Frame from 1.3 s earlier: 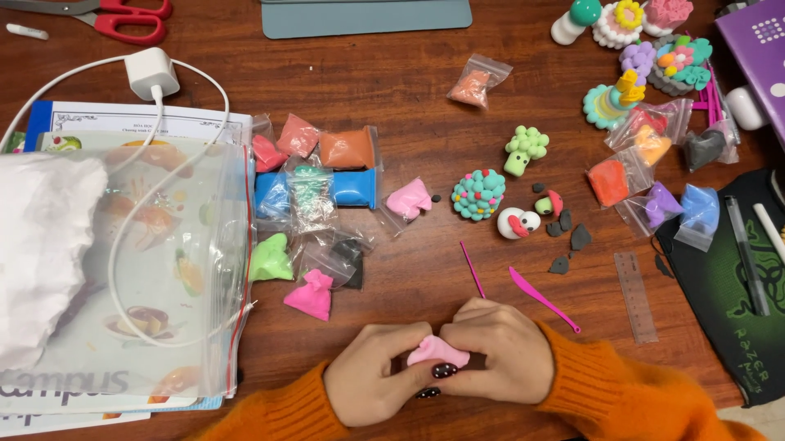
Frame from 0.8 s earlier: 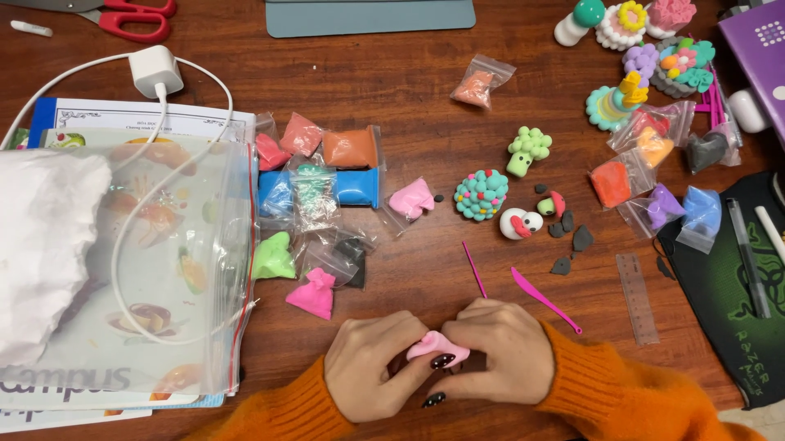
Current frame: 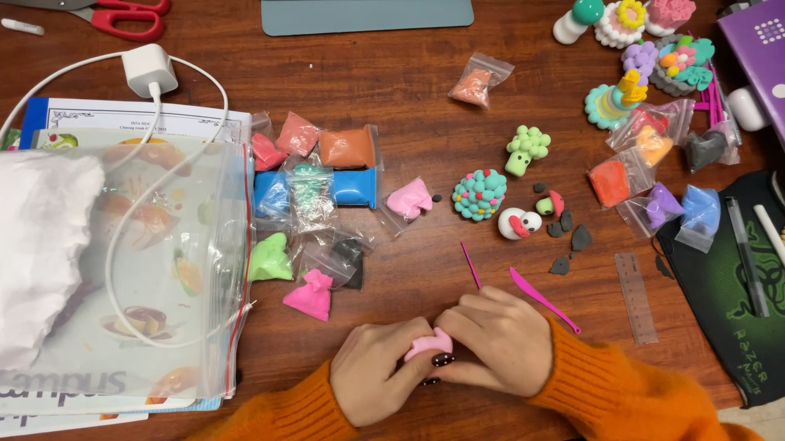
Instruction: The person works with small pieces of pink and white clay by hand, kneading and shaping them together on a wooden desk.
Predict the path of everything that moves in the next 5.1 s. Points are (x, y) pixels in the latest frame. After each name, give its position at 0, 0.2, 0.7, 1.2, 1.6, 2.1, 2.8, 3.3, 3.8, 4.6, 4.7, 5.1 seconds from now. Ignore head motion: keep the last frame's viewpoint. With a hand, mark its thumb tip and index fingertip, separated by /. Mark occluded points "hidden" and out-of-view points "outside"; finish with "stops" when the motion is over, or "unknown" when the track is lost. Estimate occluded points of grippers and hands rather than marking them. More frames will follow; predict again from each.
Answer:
light pink clay lump: (429, 344) (431, 350) (426, 335) (427, 343) (429, 341) (433, 340) (438, 385) (446, 339) (436, 354) (437, 337) stops
left hand: (434, 349)/(436, 352) (435, 346)/(414, 349) (438, 352)/(444, 281) (454, 354)/(457, 297) (444, 352)/(455, 278) (431, 339)/(428, 341) (428, 340)/(419, 403) (455, 356)/(452, 330) (465, 374)/(427, 369) (438, 355)/(450, 335) (435, 356)/(444, 340) (454, 370)/(459, 343)
right hand: (427, 370)/(451, 340) (432, 363)/(450, 351) (428, 358)/(440, 350) (429, 354)/(465, 340) (428, 360)/(429, 334) (438, 363)/(442, 348) (422, 424)/(450, 360) (438, 348)/(471, 341) (441, 362)/(465, 357) (442, 360)/(414, 302) (433, 363)/(410, 308) (438, 341)/(427, 318)

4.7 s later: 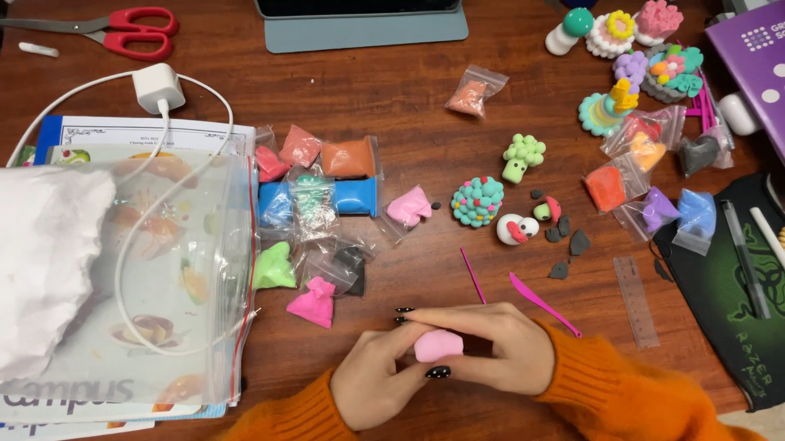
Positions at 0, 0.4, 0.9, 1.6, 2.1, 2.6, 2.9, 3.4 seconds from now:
light pink clay lump: (438, 345) (439, 340) (442, 342) (447, 329) (426, 343) (421, 340) (421, 332) (393, 330)
left hand: (434, 361)/(443, 345) (453, 374)/(458, 348) (450, 351)/(468, 360) (442, 343)/(463, 346) (412, 327)/(453, 312) (399, 317)/(442, 316) (401, 322)/(438, 314) (377, 270)/(447, 256)
right hand: (432, 367)/(408, 313) (436, 346)/(425, 323) (451, 324)/(460, 339) (462, 296)/(458, 296) (441, 348)/(411, 301) (431, 353)/(412, 328) (430, 347)/(418, 323) (410, 403)/(396, 326)

